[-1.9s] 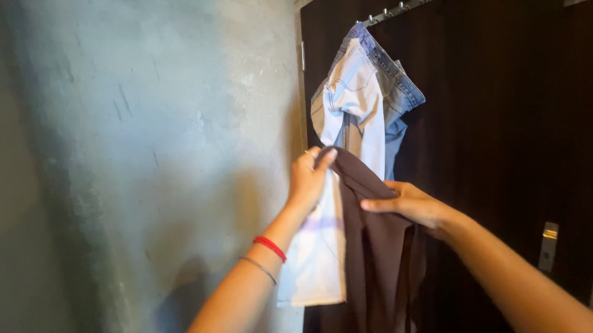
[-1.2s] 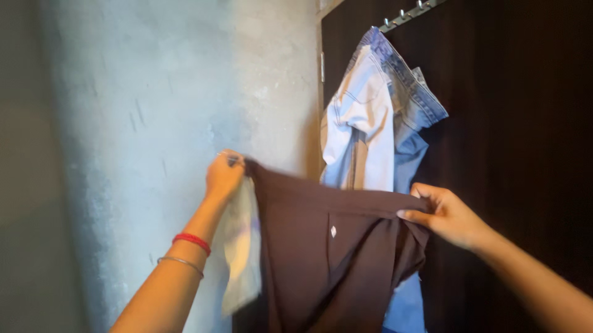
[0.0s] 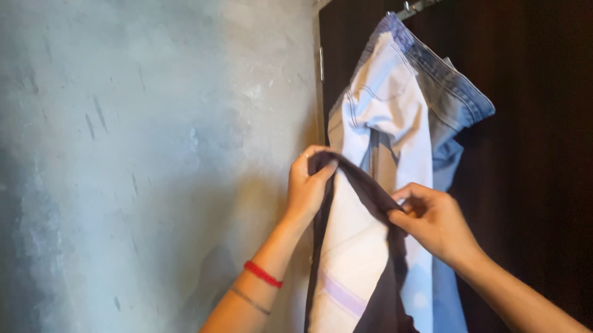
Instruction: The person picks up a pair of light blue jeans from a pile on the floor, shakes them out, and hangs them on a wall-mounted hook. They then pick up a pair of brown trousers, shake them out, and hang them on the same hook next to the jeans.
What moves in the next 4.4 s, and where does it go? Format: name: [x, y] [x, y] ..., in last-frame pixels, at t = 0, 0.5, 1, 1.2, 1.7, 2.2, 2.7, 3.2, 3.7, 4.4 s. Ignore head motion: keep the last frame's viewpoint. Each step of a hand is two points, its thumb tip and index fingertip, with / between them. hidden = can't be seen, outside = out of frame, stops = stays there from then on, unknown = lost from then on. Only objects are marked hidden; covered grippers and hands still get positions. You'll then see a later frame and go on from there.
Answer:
brown trousers: [361, 259] [373, 255] [401, 228] [419, 212] [445, 142] [440, 130] [408, 114] [417, 112] [429, 119] [433, 135]
left hand: [334, 165]/[335, 157] [375, 196]/[374, 181] [399, 143]/[410, 131] [408, 128]/[421, 114] [445, 81]/[460, 80] [454, 83]/[448, 90] [427, 18]/[401, 36] [427, 39]/[414, 42] [420, 57]/[431, 34] [430, 52]/[425, 55]
right hand: [388, 216]/[385, 206] [382, 184]/[376, 181] [423, 129]/[411, 135] [435, 120]/[397, 136] [481, 99]/[459, 112] [456, 91]/[453, 100] [425, 28]/[421, 40] [467, 32]/[465, 37] [436, 35]/[446, 42] [432, 55]/[433, 47]

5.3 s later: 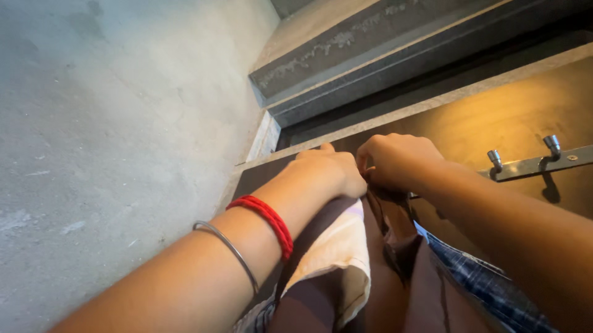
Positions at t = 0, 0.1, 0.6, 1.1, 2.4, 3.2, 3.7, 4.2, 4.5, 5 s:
brown trousers: [385, 273] [378, 268] [363, 263] [375, 258] [379, 265] [370, 250] [384, 263] [398, 278] [408, 283] [387, 248]
left hand: [358, 188]/[345, 175] [357, 183]/[344, 179] [346, 165]/[341, 159] [353, 149]/[337, 140] [360, 158]/[365, 166] [367, 149]/[338, 156] [366, 158]/[346, 164] [372, 155]/[355, 167] [364, 162]/[352, 172] [348, 160]/[352, 156]
right hand: [372, 180]/[367, 176] [373, 177]/[365, 175] [359, 164]/[353, 163] [354, 136]/[372, 160] [368, 156]/[363, 154] [364, 137]/[366, 149] [364, 145]/[369, 145] [395, 156]/[394, 150] [388, 149]/[406, 147] [377, 147]/[369, 153]

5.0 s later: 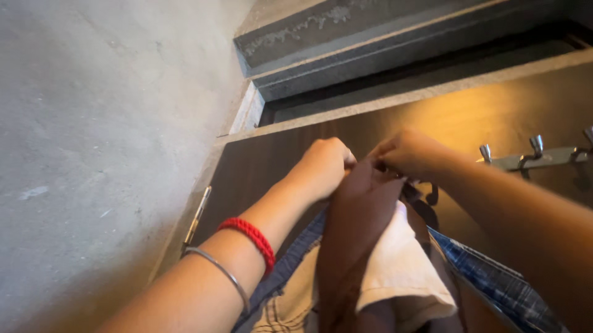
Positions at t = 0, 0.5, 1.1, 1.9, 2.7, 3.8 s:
brown trousers: [375, 259] [386, 242] [360, 240] [337, 270] [427, 309] [439, 296]
left hand: [352, 169]/[354, 165] [345, 173]/[356, 164] [328, 169]/[327, 171] [313, 208]/[311, 224] [338, 173]/[357, 193] [378, 248]/[350, 249]
right hand: [378, 161]/[368, 165] [393, 168]/[378, 167] [394, 187]/[378, 181] outside/[390, 273] [552, 187]/[537, 209] [477, 181]/[455, 219]

